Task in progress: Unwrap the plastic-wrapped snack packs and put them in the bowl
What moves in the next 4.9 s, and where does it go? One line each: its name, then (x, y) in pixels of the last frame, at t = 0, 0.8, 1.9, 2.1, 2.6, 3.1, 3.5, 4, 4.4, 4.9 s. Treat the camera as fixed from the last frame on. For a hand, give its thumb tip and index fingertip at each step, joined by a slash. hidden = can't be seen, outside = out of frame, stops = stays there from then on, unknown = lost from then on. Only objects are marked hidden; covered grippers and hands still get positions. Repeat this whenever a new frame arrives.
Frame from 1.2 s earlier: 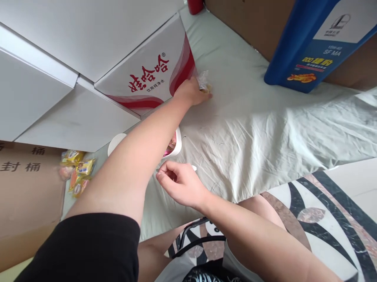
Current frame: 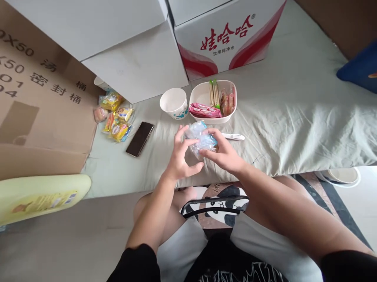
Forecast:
blue and yellow snack packs: (202, 140) (162, 135) (182, 136) (167, 132) (183, 141) (191, 145) (194, 143) (192, 148) stops
clear plastic wrap: (200, 139) (166, 137) (185, 137) (171, 133) (186, 142) (185, 146) (190, 146) (182, 157) (184, 163) (177, 162)
small white-handled knife: (233, 137) (233, 137) (198, 142) (197, 147) (213, 139) (208, 138) stops
left hand: (204, 160)/(197, 143) (166, 139)/(152, 129) (187, 146)/(179, 134) (166, 137)/(161, 132) (178, 146)/(171, 135) (164, 142)/(159, 136) (176, 149)/(177, 149) (181, 178)/(180, 183) (178, 156)/(177, 148) (174, 146)/(171, 150)
right hand: (199, 151)/(201, 136) (213, 140)/(211, 139) (193, 149)/(197, 148) (195, 152)/(197, 151) (217, 142)/(213, 137) (215, 144)/(210, 144) (211, 145)/(207, 142) (204, 162)/(201, 160) (200, 157)/(194, 152) (200, 156)/(191, 147)

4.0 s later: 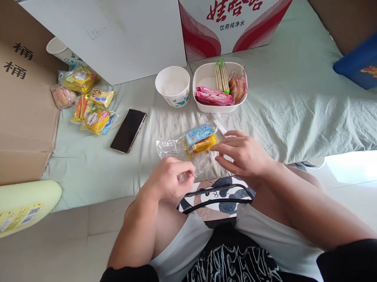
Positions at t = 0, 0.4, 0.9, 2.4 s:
blue and yellow snack packs: (200, 139) (197, 141) (199, 141) (214, 53)
clear plastic wrap: (188, 150) (190, 157) (184, 156) (184, 142)
left hand: (191, 175)/(191, 181) (181, 150)/(180, 141) (179, 137)/(175, 143) (179, 137)/(179, 140)
right hand: (216, 155)/(210, 153) (208, 150)/(201, 145) (208, 148)/(197, 138) (205, 46)/(220, 43)

